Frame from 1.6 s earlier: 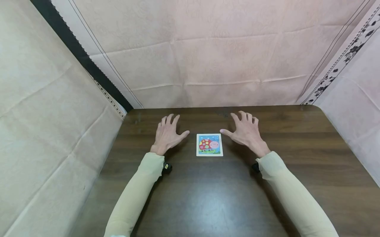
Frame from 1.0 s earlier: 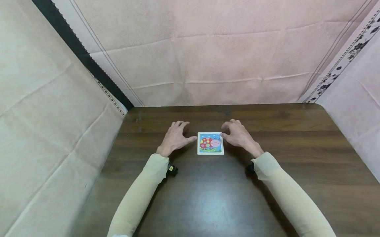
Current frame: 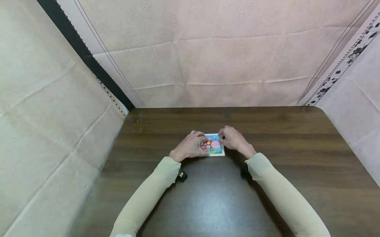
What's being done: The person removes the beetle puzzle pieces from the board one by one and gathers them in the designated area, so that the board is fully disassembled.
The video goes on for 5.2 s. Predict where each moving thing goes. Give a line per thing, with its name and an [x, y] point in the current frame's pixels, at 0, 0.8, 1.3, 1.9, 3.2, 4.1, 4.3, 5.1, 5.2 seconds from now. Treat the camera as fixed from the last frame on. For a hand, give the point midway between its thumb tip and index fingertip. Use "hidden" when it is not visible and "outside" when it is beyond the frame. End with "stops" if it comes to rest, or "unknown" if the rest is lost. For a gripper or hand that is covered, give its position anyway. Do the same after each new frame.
blue corner puzzle piece: [217, 138] [218, 138] [218, 137] [218, 137] [246, 134] [254, 135] stops
right hand: [217, 139] [216, 139] [217, 138] [218, 138] [247, 134] [254, 135] [254, 135] [246, 133] [242, 134]

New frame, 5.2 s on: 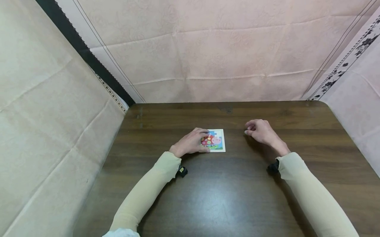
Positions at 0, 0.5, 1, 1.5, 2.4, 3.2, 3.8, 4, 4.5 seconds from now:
pink puzzle piece: [218, 140] [218, 140] [218, 140] [218, 140] [218, 140] [225, 139] [236, 138] [242, 137] [254, 137]
right hand: [244, 129] [225, 137] [218, 140] [219, 140] [219, 140] [226, 139] [239, 139] [244, 139] [255, 138]

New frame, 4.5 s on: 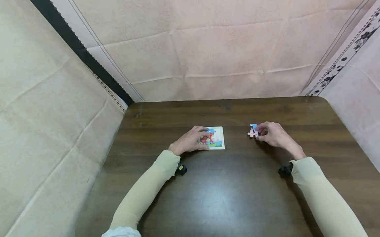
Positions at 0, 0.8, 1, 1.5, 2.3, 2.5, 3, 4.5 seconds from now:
right hand: [255, 135] [257, 138] [257, 138] [258, 138] [249, 135] [243, 137] [227, 141] [218, 144]

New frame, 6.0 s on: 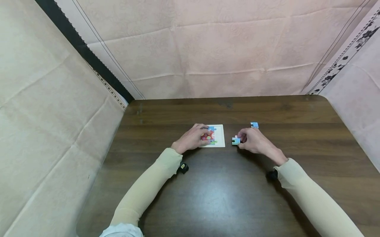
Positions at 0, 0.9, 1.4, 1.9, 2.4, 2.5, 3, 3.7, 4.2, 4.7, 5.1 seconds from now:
blue and green corner puzzle piece: [236, 141] [255, 144] [260, 145] stops
right hand: [238, 142] [257, 145] [261, 147] [261, 148] [261, 148] [261, 147] [249, 138] [216, 130] [214, 130] stops

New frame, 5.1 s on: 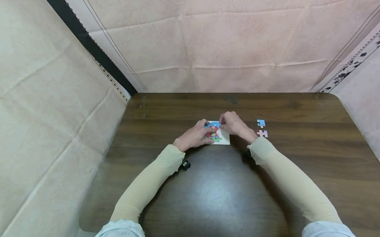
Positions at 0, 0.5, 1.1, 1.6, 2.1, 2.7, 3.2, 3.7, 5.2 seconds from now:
blue edge puzzle piece: [216, 124] [215, 123] [228, 123] [240, 121] [247, 121] stops
right hand: [218, 125] [218, 125] [231, 123] [244, 122] [250, 122] [251, 122] [249, 122] [244, 122] [216, 133]

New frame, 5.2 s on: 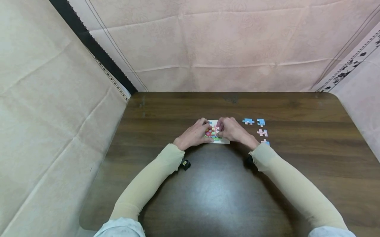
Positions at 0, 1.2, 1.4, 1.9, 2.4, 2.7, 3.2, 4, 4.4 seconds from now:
red spotted puzzle piece: [216, 131] [229, 129] [236, 130] [245, 130] [249, 131] [250, 132] [250, 132] [248, 132] hidden
right hand: [216, 132] [230, 130] [236, 131] [246, 132] [249, 133] [250, 134] [250, 133] [246, 132] [235, 134]

